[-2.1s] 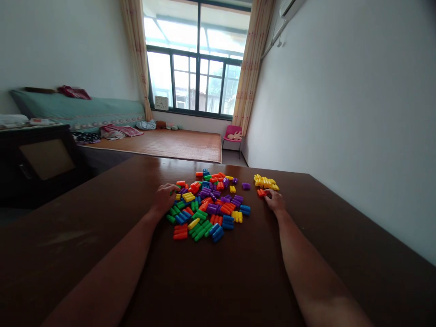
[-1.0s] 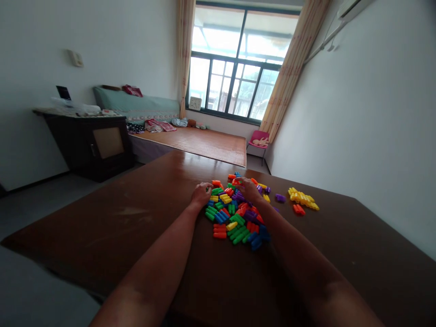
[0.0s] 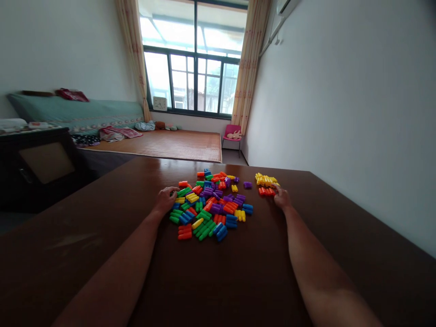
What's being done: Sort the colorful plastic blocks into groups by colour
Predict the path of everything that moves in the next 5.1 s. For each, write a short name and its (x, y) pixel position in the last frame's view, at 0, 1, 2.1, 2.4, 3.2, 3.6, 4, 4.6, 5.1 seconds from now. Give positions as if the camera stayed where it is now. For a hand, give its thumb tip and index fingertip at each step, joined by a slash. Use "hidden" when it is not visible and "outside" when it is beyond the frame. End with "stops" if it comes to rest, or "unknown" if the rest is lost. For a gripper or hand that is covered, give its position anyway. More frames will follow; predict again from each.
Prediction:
orange plastic block: hidden (202, 193) (203, 191) (209, 194) (270, 186) (267, 187) stops
orange plastic block: hidden hidden hidden hidden hidden hidden hidden (219, 176) (214, 184)
left hand: (176, 192)/(180, 190) (201, 195)/(201, 195) (204, 197)/(206, 185) (211, 197)/(214, 184) (199, 193)/(201, 182) (196, 193)/(199, 185) (196, 190)/(199, 187) (218, 181)/(219, 180) (216, 192)/(218, 188)
right hand: (277, 194)/(273, 185) (244, 191)/(237, 188) (221, 194)/(219, 190) (212, 196)/(212, 189) (266, 185)/(269, 183) (263, 186)/(266, 189) (264, 185)/(268, 184) (258, 184)/(253, 178) (243, 185)/(239, 182)

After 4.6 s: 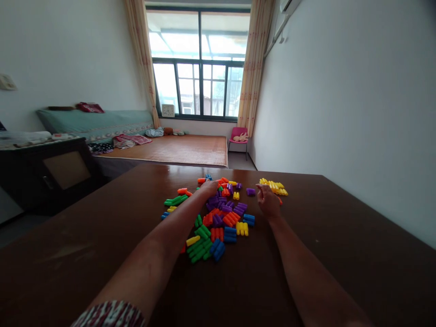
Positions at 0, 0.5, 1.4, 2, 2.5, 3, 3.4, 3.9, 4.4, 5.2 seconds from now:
orange plastic block: (220, 183) (213, 192) (283, 195) (279, 198) (278, 199) (278, 199) (278, 199) (278, 199) (278, 199) hidden
orange plastic block: hidden hidden hidden hidden (224, 185) (224, 195) (222, 199) (291, 201) (282, 201) (282, 201)
left hand: (218, 188)/(220, 187) (215, 200)/(217, 196) (200, 194)/(200, 191) (199, 194)/(199, 191) (225, 192)/(227, 189) (225, 201)/(229, 190) (226, 203)/(230, 188) (199, 195)/(203, 188) (199, 195)/(204, 190) (219, 189)/(221, 184)
right hand: (261, 192)/(256, 185) (244, 193)/(239, 189) (279, 198)/(280, 191) (283, 201)/(280, 188) (291, 194)/(287, 186) (273, 187)/(270, 182) (224, 200)/(225, 192) (288, 200)/(292, 201) (291, 197)/(289, 195) (275, 190)/(270, 183)

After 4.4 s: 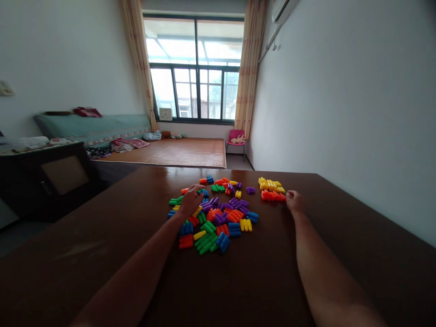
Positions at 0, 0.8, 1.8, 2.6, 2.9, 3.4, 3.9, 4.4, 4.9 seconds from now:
orange plastic block: (219, 183) (221, 182) (285, 188) (283, 196) stops
orange plastic block: hidden hidden hidden (226, 181) (226, 181) (227, 182) (227, 184) (261, 180) (291, 197)
left hand: (202, 194)/(207, 189) (220, 188)/(222, 184) (210, 199)/(212, 192) (210, 196)/(213, 192) (216, 187)/(219, 183) (226, 187)/(228, 183) (231, 188)/(229, 182) (212, 191)/(211, 185) (184, 193)/(183, 190)
right hand: (287, 193)/(286, 192) (272, 187)/(267, 181) (284, 188)/(287, 189) (284, 191)/(285, 194) (295, 189)/(294, 187) (285, 188)/(282, 180) (237, 193)/(234, 183) (262, 185)/(262, 177) (292, 200)/(290, 194)

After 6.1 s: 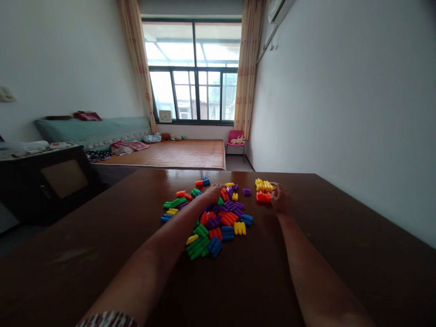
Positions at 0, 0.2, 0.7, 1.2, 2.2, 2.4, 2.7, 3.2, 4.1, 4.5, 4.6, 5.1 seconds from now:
orange plastic block: (223, 192) (225, 192) (221, 194) (255, 182) (286, 199) stops
orange plastic block: hidden hidden hidden hidden (206, 219) (206, 219) (203, 210) (242, 197) hidden hidden hidden (261, 207)
orange plastic block: hidden hidden hidden hidden hidden hidden hidden hidden (232, 212) (232, 209) (236, 206) (278, 208)
left hand: (220, 195)/(228, 189) (221, 196)/(228, 190) (220, 199)/(224, 187) (215, 205)/(220, 193) (187, 204)/(191, 201) (201, 221)/(208, 214) (202, 213)/(208, 208) (206, 208)/(208, 198) (203, 212)/(208, 211) (210, 222)/(217, 223) stops
right hand: (276, 191)/(271, 184) (276, 191)/(270, 183) (247, 189)/(244, 186) (256, 186)/(257, 180) (294, 192)/(296, 188) (284, 189)/(282, 183) (247, 187)/(245, 183) (244, 200)/(246, 198) (232, 219)/(228, 213) (231, 211)/(232, 207) (237, 206)/(236, 201) (276, 206)/(282, 210)

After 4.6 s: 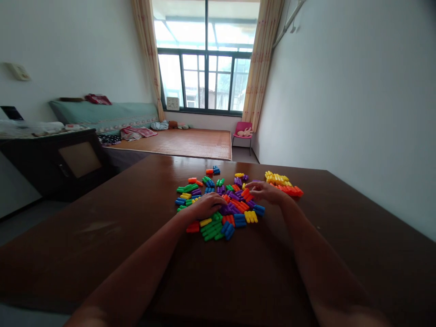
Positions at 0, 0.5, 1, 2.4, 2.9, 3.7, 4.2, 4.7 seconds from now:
orange plastic block: (247, 194) (287, 200) (283, 200) stops
purple plastic block: hidden hidden hidden hidden hidden (218, 193) (255, 178) (326, 193)
left hand: (221, 207)/(229, 207) (221, 207)/(228, 206) (215, 207)/(222, 200) (212, 197)/(215, 193) (207, 200)/(216, 193) (218, 205)/(222, 190) (227, 199)/(228, 185) (205, 183)/(205, 178)
right hand: (249, 194)/(247, 190) (286, 198)/(292, 201) (263, 193)/(269, 196) (314, 194)/(319, 195) (306, 192)/(312, 190) (257, 178)/(255, 174) (261, 176)/(258, 174) (326, 188)/(329, 186)

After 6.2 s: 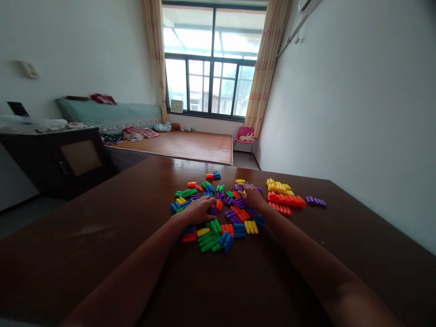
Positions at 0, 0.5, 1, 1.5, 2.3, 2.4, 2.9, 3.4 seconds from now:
purple plastic block: (240, 189) (225, 193) (235, 199) (243, 183) (309, 196) (310, 197) (310, 197) (307, 196)
left hand: (214, 219)/(216, 207) (216, 200)/(218, 190) (218, 197)/(221, 195) (217, 196)/(218, 190) (189, 185)/(188, 181) (189, 185)/(188, 181) (188, 184)/(187, 180) (196, 192)/(199, 189)
right hand: (239, 192)/(238, 187) (230, 195)/(226, 191) (235, 197)/(234, 195) (248, 186)/(246, 183) (307, 196)/(315, 197) (307, 197)/(315, 198) (313, 202)/(316, 198) (316, 193)/(317, 186)

